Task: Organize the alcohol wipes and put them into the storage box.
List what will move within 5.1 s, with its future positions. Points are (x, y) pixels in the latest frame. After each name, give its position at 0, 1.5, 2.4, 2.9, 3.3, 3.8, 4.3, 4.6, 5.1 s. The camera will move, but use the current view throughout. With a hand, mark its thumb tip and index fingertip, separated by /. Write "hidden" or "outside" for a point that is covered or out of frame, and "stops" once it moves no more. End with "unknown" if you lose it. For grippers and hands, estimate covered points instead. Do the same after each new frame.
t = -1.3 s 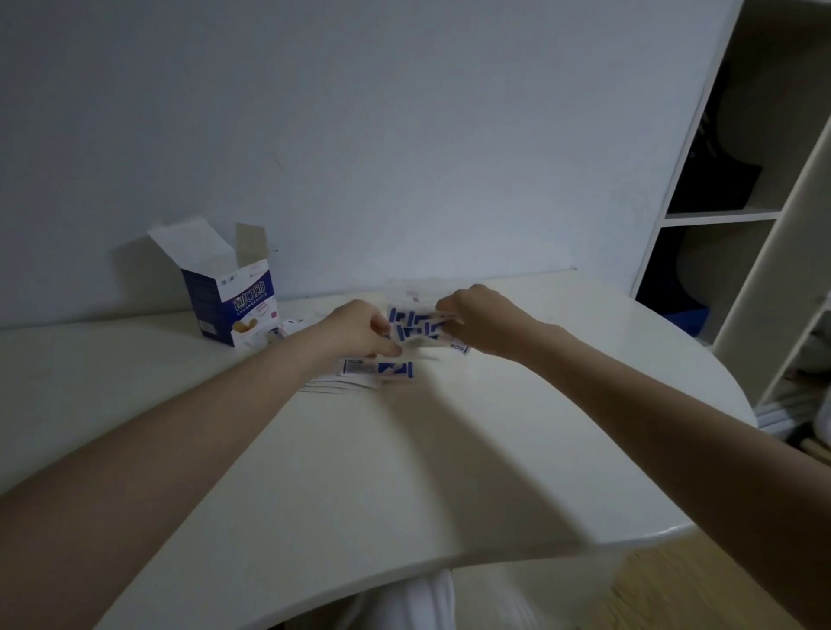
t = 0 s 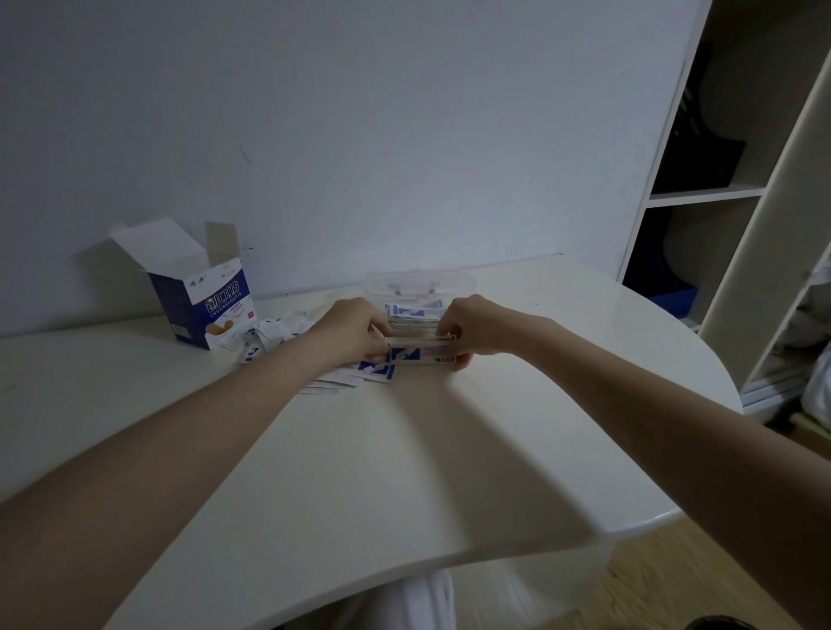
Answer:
stack of blue-white wipe packets: (418, 349) (414, 289) (421, 307) (421, 310) (418, 306) (418, 306) (418, 306) (418, 306) hidden
stack of blue-white wipe packets: (367, 370) (367, 370) (367, 370) (367, 370) (367, 370) (330, 366) (322, 376) (322, 363) (332, 326)
left hand: (383, 346)/(394, 338) (381, 284)/(381, 281) (406, 293)/(380, 307) (411, 294)/(390, 303) (372, 252)/(365, 272) (335, 390)/(348, 359) (297, 373)/(307, 352) (294, 370)/(284, 361) (293, 330)/(269, 355)
right hand: (448, 348)/(451, 354) (446, 276)/(435, 276) (427, 283)/(433, 291) (424, 283)/(432, 290) (397, 221)/(405, 239) (328, 368)/(335, 352) (339, 359)/(303, 352) (359, 364)/(358, 369) (334, 306)/(325, 317)

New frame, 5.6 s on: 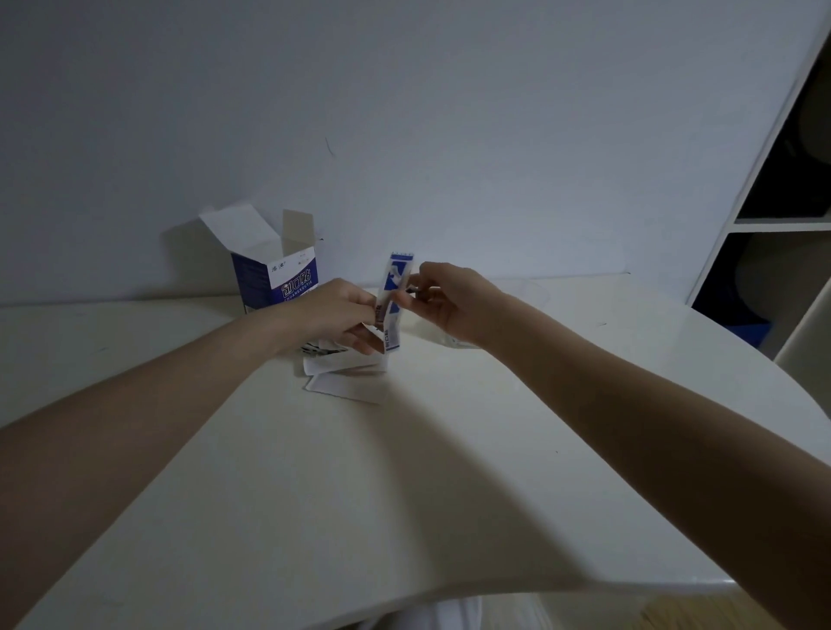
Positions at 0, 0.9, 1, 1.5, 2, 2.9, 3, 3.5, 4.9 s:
stack of blue-white wipe packets: (395, 299) (413, 352) (413, 349) (422, 328) (405, 337) (396, 377) (401, 377) (406, 361) (401, 338)
left hand: (381, 322)/(393, 327) (357, 375)/(351, 370) (360, 357)/(353, 369) (364, 328)/(359, 341) (377, 328)/(380, 308) (373, 397)/(368, 367) (370, 397)/(367, 371) (370, 381)/(370, 373) (391, 303)/(390, 326)
right hand: (412, 281)/(412, 278) (403, 327)/(419, 337) (406, 324)/(423, 335) (415, 318)/(410, 328) (388, 328)/(389, 338) (393, 375)/(390, 361) (398, 377)/(396, 365) (398, 354)/(416, 365) (422, 335)/(407, 318)

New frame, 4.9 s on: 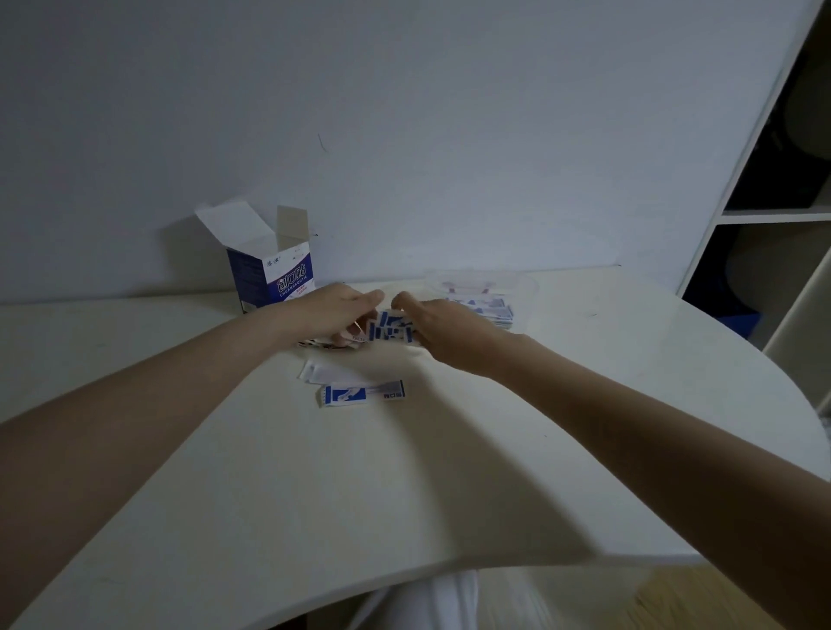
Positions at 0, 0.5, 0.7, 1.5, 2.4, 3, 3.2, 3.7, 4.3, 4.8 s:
stack of blue-white wipe packets: (395, 329) (424, 358) (426, 354) (422, 354) (478, 281) (476, 293) stops
stack of blue-white wipe packets: (364, 392) (364, 392) (364, 392) (364, 392) (364, 392) (364, 392) (364, 392) (364, 392) (379, 370) (411, 331)
left hand: (385, 295)/(385, 318) (404, 369)/(401, 357) (401, 362)/(403, 348) (392, 346)/(398, 344) (451, 285)/(446, 275) (437, 284)/(441, 285) (442, 284)/(443, 286) (401, 290)/(396, 296) (329, 385)/(324, 377) (340, 355)/(319, 348)
right hand: (415, 326)/(401, 309) (460, 367)/(454, 360) (448, 350)/(449, 360) (443, 347)/(440, 355) (504, 276)/(499, 270) (504, 278)/(504, 280) (500, 283)/(504, 284) (419, 276)/(420, 291) (367, 381)/(367, 354) (401, 323)/(393, 336)

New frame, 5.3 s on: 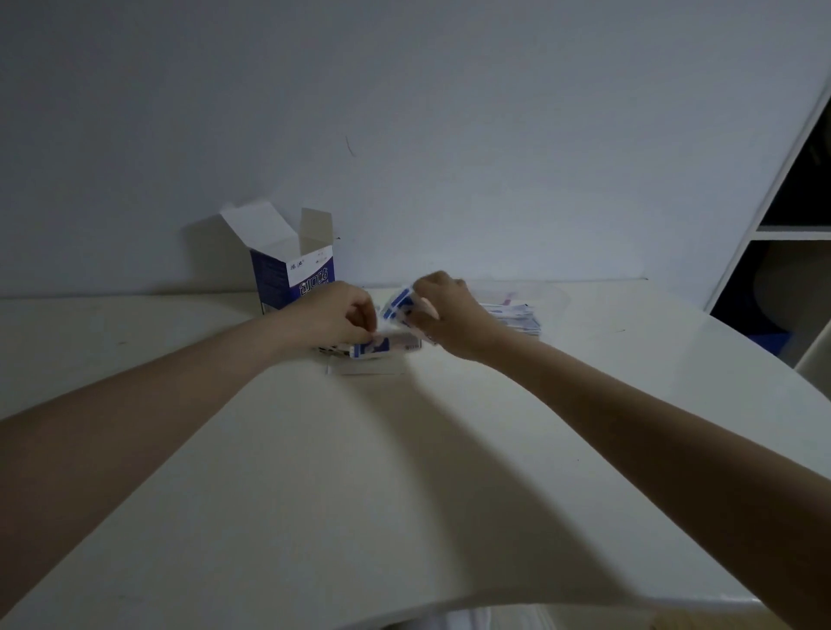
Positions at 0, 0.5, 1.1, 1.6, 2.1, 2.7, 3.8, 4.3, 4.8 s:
stack of blue-white wipe packets: (405, 309) (403, 354) (421, 330) (399, 308) (391, 347) (406, 340) (449, 351) (502, 293) (508, 317)
left hand: (374, 339)/(375, 329) (350, 378)/(337, 363) (363, 327)/(354, 323) (327, 320)/(340, 307) (367, 352)/(369, 346) (386, 352)/(397, 331) (415, 346)/(425, 348) (471, 285)/(471, 278) (478, 293)/(475, 308)
right hand: (410, 310)/(415, 319) (410, 354)/(404, 354) (419, 325)/(404, 324) (405, 292)/(414, 308) (412, 341)/(405, 337) (400, 341)/(408, 346) (475, 350)/(470, 357) (537, 283)/(532, 280) (544, 315)/(547, 303)

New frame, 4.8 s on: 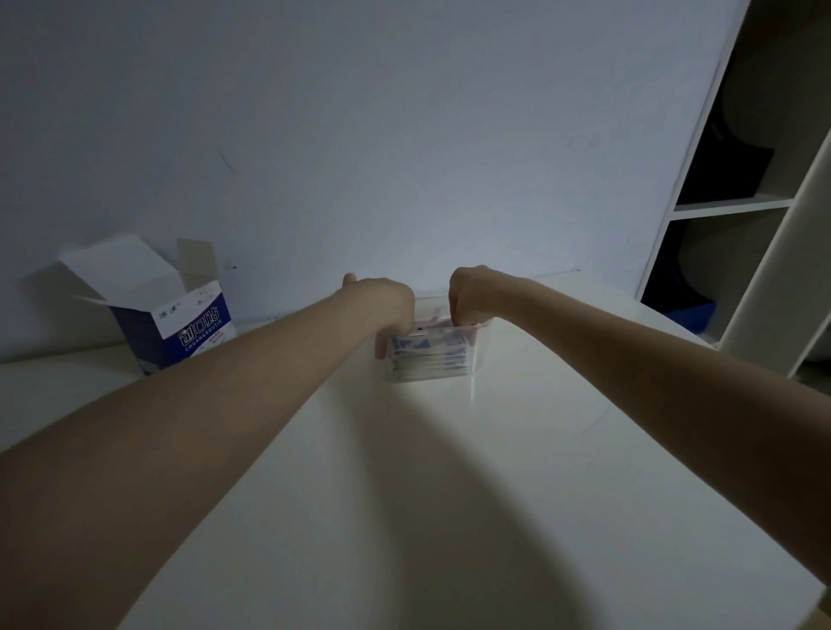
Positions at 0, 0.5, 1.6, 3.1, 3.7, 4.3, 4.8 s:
stack of blue-white wipe packets: hidden hidden hidden (312, 343) (287, 368) (330, 404) (293, 411)
left hand: (396, 315)/(392, 334) (367, 267)/(368, 277) (266, 389)/(273, 396) (246, 337)/(242, 335) (294, 374)/(282, 388) (281, 355)/(264, 378) (291, 390)/(275, 407)
right hand: (471, 331)/(471, 319) (423, 270)/(415, 277) (263, 406)/(287, 377) (307, 341)/(306, 330) (280, 361)/(281, 351) (348, 398)/(343, 401) (300, 399)/(292, 385)

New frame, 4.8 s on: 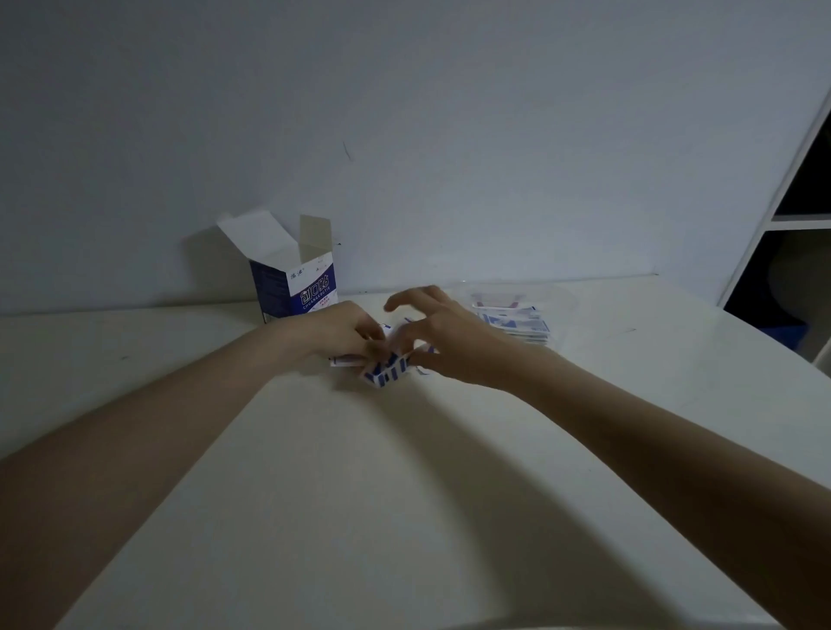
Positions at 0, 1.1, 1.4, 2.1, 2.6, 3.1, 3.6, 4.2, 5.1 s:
stack of blue-white wipe packets: (395, 366) (427, 325) (434, 341) (430, 366) (411, 374) (430, 334) (447, 309) (408, 361) (451, 372)
left hand: (391, 350)/(379, 361) (390, 373)/(395, 354) (387, 345)/(379, 339) (347, 355)/(358, 376) (377, 361)/(370, 364) (376, 341)/(358, 343) (368, 322)/(362, 309) (399, 365)/(407, 373) (435, 391)/(430, 385)
right hand: (404, 355)/(396, 344) (445, 329)/(430, 304) (440, 338)/(436, 325) (438, 364)/(437, 361) (426, 367)/(424, 368) (438, 329)/(426, 339) (447, 305)/(444, 313) (420, 353)/(416, 339) (484, 385)/(482, 380)

